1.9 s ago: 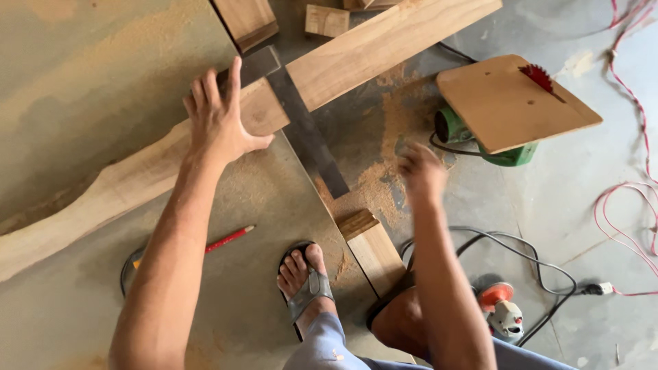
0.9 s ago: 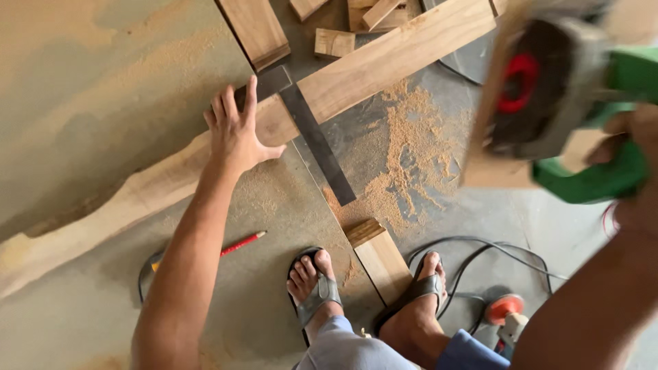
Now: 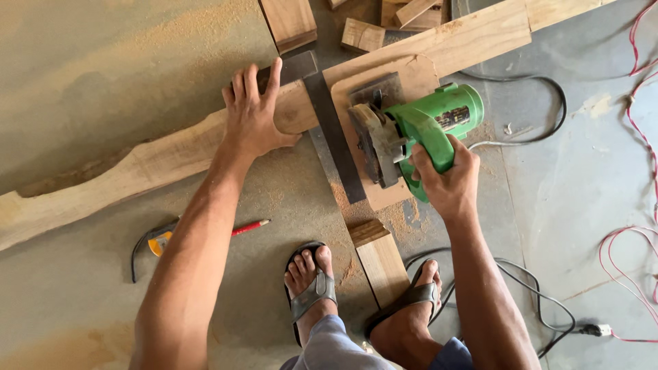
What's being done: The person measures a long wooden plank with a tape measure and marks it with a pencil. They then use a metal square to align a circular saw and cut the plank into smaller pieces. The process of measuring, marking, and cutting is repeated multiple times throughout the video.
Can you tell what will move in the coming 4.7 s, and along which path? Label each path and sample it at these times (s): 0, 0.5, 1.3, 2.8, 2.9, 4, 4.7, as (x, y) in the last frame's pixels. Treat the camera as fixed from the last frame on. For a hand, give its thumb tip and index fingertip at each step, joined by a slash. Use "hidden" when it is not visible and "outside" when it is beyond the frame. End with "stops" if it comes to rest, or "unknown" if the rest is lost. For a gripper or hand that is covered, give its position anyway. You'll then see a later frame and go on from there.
green circular saw with wooden base plate: (406, 132) (406, 125) (396, 105) (378, 59) (375, 54) (514, 131) (526, 139)
long wooden plank with rough edge: (197, 147) (200, 149) (195, 156) (178, 167) (175, 165) (159, 171) (159, 171)
short rectangular wooden board: hidden hidden hidden (463, 41) (463, 41) (463, 41) (492, 47)
dark metal try square: (327, 118) (329, 117) (328, 118) (328, 117) (329, 115) (340, 131) (340, 131)
left hand: (297, 142)/(277, 62) (297, 144)/(278, 64) (298, 148)/(278, 69) (295, 147)/(276, 69) (296, 146)/(276, 69) (352, 107)/(325, 41) (417, 90)/(430, 35)
right hand: (416, 145)/(418, 146) (414, 136)/(416, 138) (406, 108)/(408, 112) (391, 33)/(390, 44) (392, 26)/(389, 33) (541, 167)/(530, 157) (472, 105)/(437, 90)

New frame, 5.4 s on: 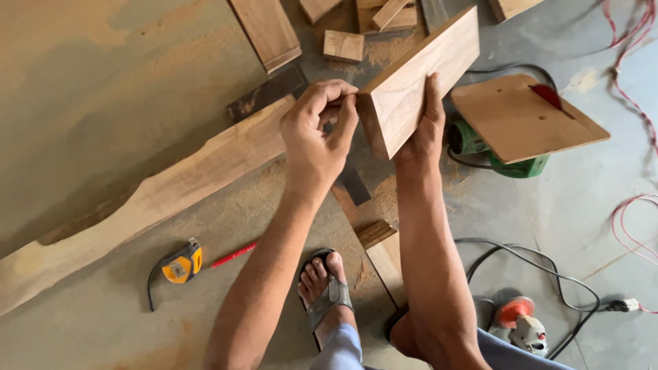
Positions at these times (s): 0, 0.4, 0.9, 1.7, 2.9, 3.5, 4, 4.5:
long wooden plank with rough edge: (154, 200) (154, 200) (144, 214) (144, 209) (184, 194) (198, 188) (212, 184) (212, 184)
short rectangular wooden board: (416, 82) (402, 79) outside (281, 57) stops
dark metal try square: (344, 170) (344, 170) (344, 170) (319, 125) (419, 154) (427, 155) stops
yellow tape measure: (182, 264) (182, 264) (182, 264) (182, 264) (182, 264) (182, 264) (188, 267) (221, 256)
red pencil: (234, 255) (234, 255) (234, 255) (234, 255) (234, 255) (234, 255) (234, 255) (291, 189)
left hand: (349, 98)/(353, 92) (319, 100)/(326, 101) (237, 141)/(214, 117) (235, 130)/(204, 106) (198, 214)/(147, 195) (207, 220)/(163, 185) (209, 268)/(173, 249) (239, 255)/(209, 239)
right hand: (436, 76)/(407, 64) (423, 67)/(399, 55) outside (338, 139)/(357, 143) (411, 157)/(439, 141) (400, 101)/(389, 101) (278, 248)/(256, 232) (311, 185)/(306, 182)

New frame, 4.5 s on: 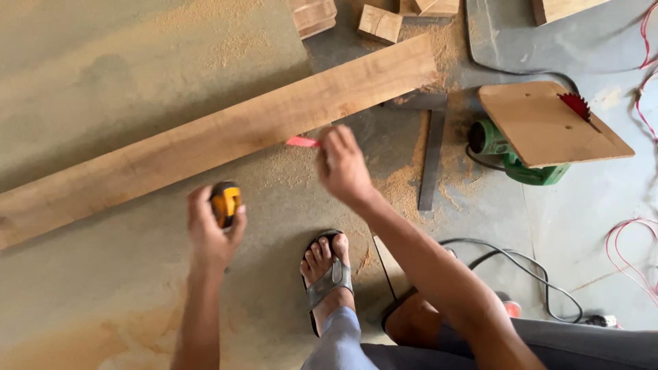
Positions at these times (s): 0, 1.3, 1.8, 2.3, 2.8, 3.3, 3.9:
long wooden plank with rough edge: (221, 139) (228, 121) (231, 128) (232, 131) (231, 117) (232, 96) (203, 107)
yellow tape measure: (225, 202) (323, 213) stops
red pencil: (306, 142) (330, 78) (335, 96) (334, 105) (332, 86) (324, 86) (327, 98)
left hand: (241, 207)/(213, 186) (224, 137)/(201, 125) (245, 149)/(208, 117) (252, 155)/(204, 116) (230, 128)/(200, 123) (224, 97)/(196, 92) (304, 162)/(298, 142)
right hand: (321, 148)/(317, 144) (353, 82)/(349, 71) (357, 95)/(351, 79) (358, 99)/(350, 72) (350, 79)/(348, 65) (343, 87)/(340, 50) (338, 105)/(340, 60)

